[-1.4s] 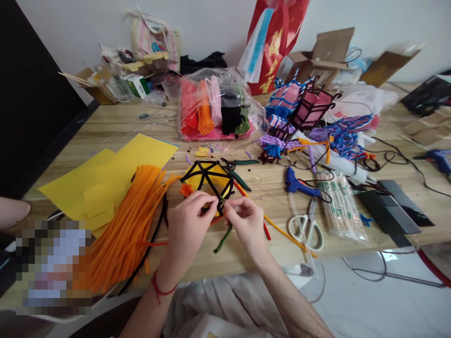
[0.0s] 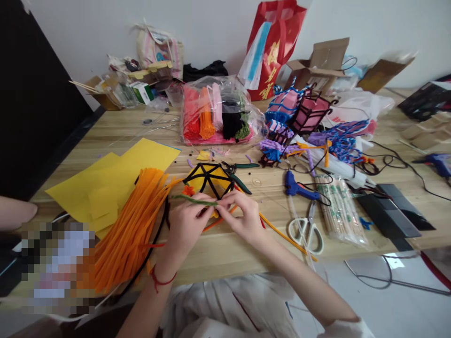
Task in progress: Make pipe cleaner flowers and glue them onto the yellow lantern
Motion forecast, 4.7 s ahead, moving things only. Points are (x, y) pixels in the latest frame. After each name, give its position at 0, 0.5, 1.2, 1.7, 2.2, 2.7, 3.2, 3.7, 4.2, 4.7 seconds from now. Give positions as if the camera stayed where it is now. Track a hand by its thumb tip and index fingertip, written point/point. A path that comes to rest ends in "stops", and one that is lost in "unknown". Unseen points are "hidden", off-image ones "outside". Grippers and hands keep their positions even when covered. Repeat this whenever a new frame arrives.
green pipe cleaner: (200, 201) (194, 204) (194, 194) (194, 187) (195, 206) (203, 207) (203, 204) (202, 197) (211, 184) (220, 196)
left hand: (212, 203)/(217, 204) (200, 206)/(204, 206) (191, 185)/(193, 185) (191, 178)/(193, 178) (190, 182)/(192, 188) (202, 193)/(207, 201) (205, 212)/(213, 191) (205, 205)/(208, 184) (214, 202)/(208, 187) (207, 195)/(206, 190)
right hand: (217, 208)/(218, 209) (219, 211)/(219, 211) (213, 205)/(219, 199) (209, 206)/(223, 199) (209, 205)/(219, 201) (208, 209)/(216, 200) (212, 204)/(205, 190) (223, 191)/(218, 192) (235, 196)/(223, 188) (244, 213)/(231, 209)

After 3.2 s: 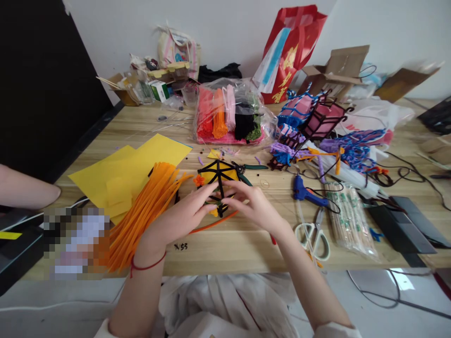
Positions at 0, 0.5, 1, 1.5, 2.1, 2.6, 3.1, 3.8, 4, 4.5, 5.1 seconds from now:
green pipe cleaner: (215, 199) (214, 192) (224, 180) (231, 193) (229, 194) (236, 195) (239, 186) (236, 186) (235, 189) (236, 189) (229, 194)
left hand: (216, 206)/(224, 188) (217, 199)/(220, 181) (225, 198)/(220, 184) (219, 191)/(218, 186) (217, 189)/(215, 193) (220, 191)/(217, 192) (220, 196)/(217, 198) (221, 195)/(216, 198) (219, 194)/(217, 199) (221, 194)/(220, 194) (220, 188)/(218, 192)
right hand: (224, 200)/(217, 185) (234, 188)/(229, 189) (246, 193)/(235, 185) (254, 210)/(242, 205) (244, 203)/(237, 203) (236, 199)/(228, 192) (237, 186)/(235, 187) (244, 180)/(234, 184) (246, 182)/(235, 195) (249, 185)/(242, 186) (243, 191)/(235, 204)

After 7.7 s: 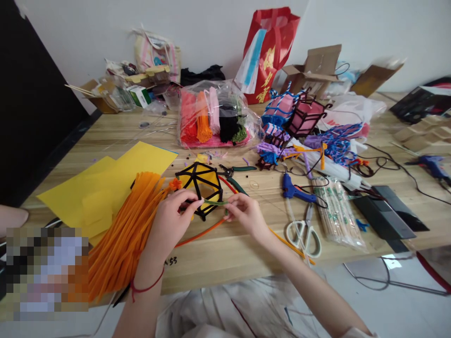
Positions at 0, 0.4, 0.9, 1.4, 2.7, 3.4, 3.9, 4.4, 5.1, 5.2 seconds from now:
green pipe cleaner: (214, 203) (215, 201) (218, 201) (216, 205) (213, 198) (213, 202) (212, 202) (209, 205) (209, 211) (209, 210)
right hand: (224, 203)/(227, 206) (224, 199)/(227, 202) (231, 196)/(240, 199) (218, 211)/(224, 208) (223, 200)/(226, 203) (228, 203)/(225, 204) (231, 203)/(224, 204) (215, 213)/(215, 208) (216, 205)/(212, 204) (216, 206)/(213, 203)

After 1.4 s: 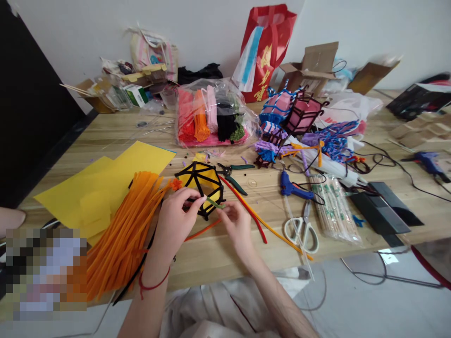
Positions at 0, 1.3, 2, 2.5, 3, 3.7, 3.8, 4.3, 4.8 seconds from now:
left hand: (203, 197)/(202, 202) (198, 197)/(197, 200) (198, 198)/(194, 203) (196, 197)/(192, 202) (197, 197)/(195, 201) (201, 200)/(198, 203) (201, 201)/(199, 204) stops
right hand: (217, 209)/(223, 206) (221, 199)/(224, 201) (226, 201)/(223, 202) (229, 201)/(223, 202) (213, 211)/(213, 206) (214, 204)/(211, 202) (215, 205)/(212, 202) (215, 200)/(217, 203) (218, 204)/(211, 204)

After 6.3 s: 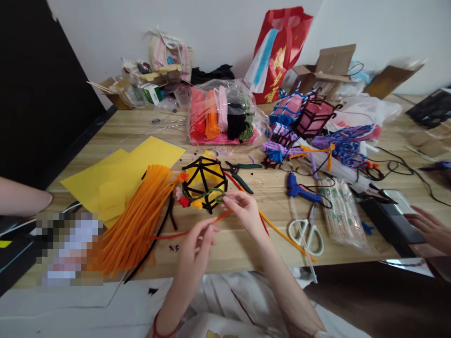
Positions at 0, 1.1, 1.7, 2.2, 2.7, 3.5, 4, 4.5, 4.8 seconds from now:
left hand: (211, 226)/(212, 221) (222, 199)/(220, 208) (219, 203)/(216, 203) (218, 205)/(220, 210) (216, 200)/(218, 198) (211, 209)/(214, 209) (66, 256)/(65, 241) unknown
right hand: (223, 198)/(224, 196) (227, 198)/(231, 198) (217, 207)/(219, 206) (215, 212)/(217, 218) (217, 210)/(222, 215) (217, 208)/(220, 211) (218, 206)/(220, 207) stops

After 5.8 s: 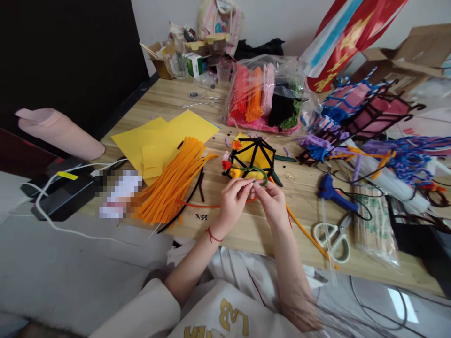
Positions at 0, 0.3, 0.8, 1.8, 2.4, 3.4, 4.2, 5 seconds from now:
left hand: (251, 185)/(255, 181) (250, 185)/(254, 182) (251, 187)/(255, 181) (253, 184)/(252, 182) (257, 187)/(251, 189) (241, 185)/(241, 183) (249, 172)/(250, 167) (250, 187)/(248, 193)
right hand: (254, 185)/(253, 187) (254, 184)/(253, 187) (255, 185)/(253, 185) (254, 186)/(253, 185) (258, 190)/(253, 196) (263, 189)/(265, 188) (253, 188)/(251, 186) (258, 188)/(254, 191)

